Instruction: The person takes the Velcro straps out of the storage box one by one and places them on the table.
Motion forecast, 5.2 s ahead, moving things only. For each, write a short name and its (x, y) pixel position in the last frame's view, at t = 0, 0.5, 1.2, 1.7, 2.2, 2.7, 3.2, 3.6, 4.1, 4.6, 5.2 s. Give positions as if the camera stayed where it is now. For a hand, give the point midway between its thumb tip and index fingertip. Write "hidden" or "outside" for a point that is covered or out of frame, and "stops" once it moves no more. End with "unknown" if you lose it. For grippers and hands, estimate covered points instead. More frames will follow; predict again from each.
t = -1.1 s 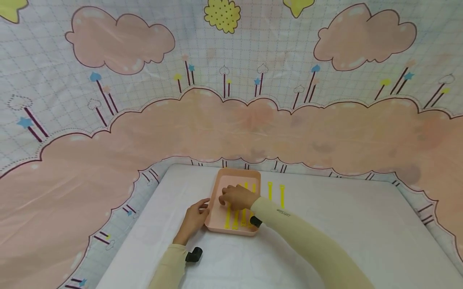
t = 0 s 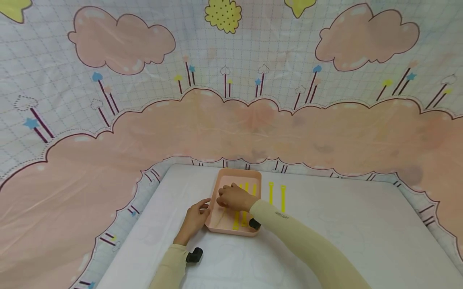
yellow Velcro strap: (224, 211) (222, 205) (226, 194) (232, 189) (238, 193) (247, 196) (256, 199) (265, 201) (281, 204) (292, 207) (299, 208)
right hand: (220, 206) (221, 199) (223, 193) (227, 189) (233, 184) (243, 185) (253, 188) (262, 191) (278, 194) (288, 196) (294, 196)

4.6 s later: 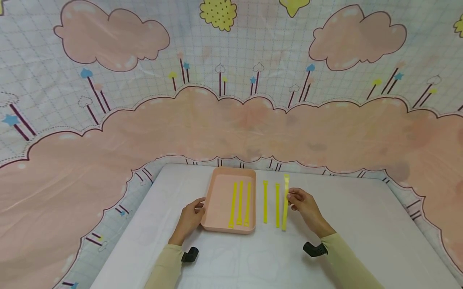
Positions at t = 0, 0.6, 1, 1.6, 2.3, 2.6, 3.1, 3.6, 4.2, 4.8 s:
yellow Velcro strap: (286, 203) (292, 202) (294, 202) (294, 205) (294, 203) (299, 204) stops
right hand: (282, 194) (288, 193) (287, 196) (287, 198) (286, 199) (287, 198) (284, 197) (276, 196) (265, 195) (253, 196)

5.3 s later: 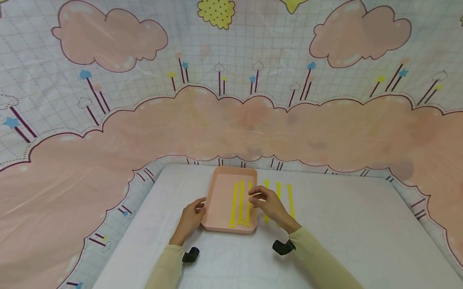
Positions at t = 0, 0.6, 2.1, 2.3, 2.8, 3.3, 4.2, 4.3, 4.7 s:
yellow Velcro strap: (234, 205) (234, 205) (234, 205) (234, 205) (234, 208) (233, 209) (230, 209) (228, 208) (224, 201)
right hand: (245, 196) (236, 198) (227, 204) (227, 205) (227, 208) (227, 208) (222, 207) (221, 206) (220, 198)

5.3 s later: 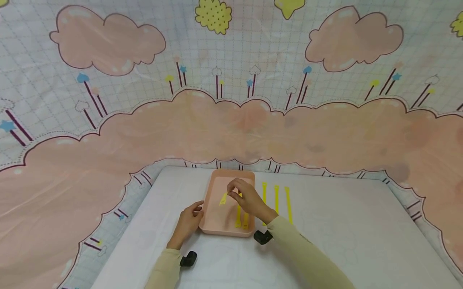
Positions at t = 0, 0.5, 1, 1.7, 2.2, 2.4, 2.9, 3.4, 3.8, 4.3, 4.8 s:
yellow Velcro strap: (227, 195) (237, 193) (243, 191) (259, 194) (267, 198) (272, 199) (282, 201) (293, 201) (300, 203) (302, 207) (302, 208)
right hand: (224, 193) (231, 184) (239, 181) (254, 184) (264, 188) (268, 189) (280, 190) (291, 191) (297, 193) (298, 197) (298, 201)

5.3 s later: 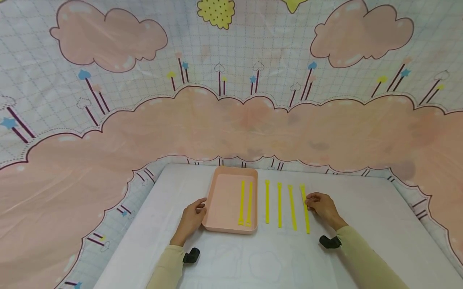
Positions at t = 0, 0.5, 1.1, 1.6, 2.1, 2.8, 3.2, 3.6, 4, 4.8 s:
right hand: (301, 200) (300, 197) (294, 195) (286, 197) (276, 195) (261, 190) (253, 189) (245, 190) (237, 194) (233, 201)

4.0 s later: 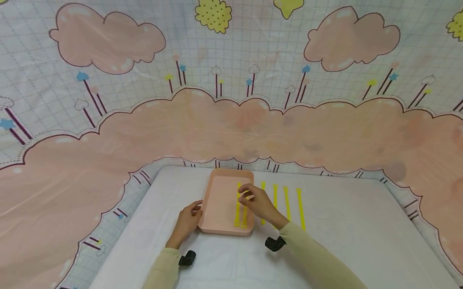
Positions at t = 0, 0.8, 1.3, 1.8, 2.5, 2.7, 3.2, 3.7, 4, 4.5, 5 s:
yellow Velcro strap: (239, 206) (239, 206) (239, 206) (238, 208) (235, 209) (235, 209) (234, 210) (234, 211) (233, 210) (229, 206) (231, 198)
right hand: (234, 195) (230, 202) (230, 206) (231, 207) (230, 208) (230, 208) (228, 210) (226, 210) (226, 209) (224, 203) (226, 197)

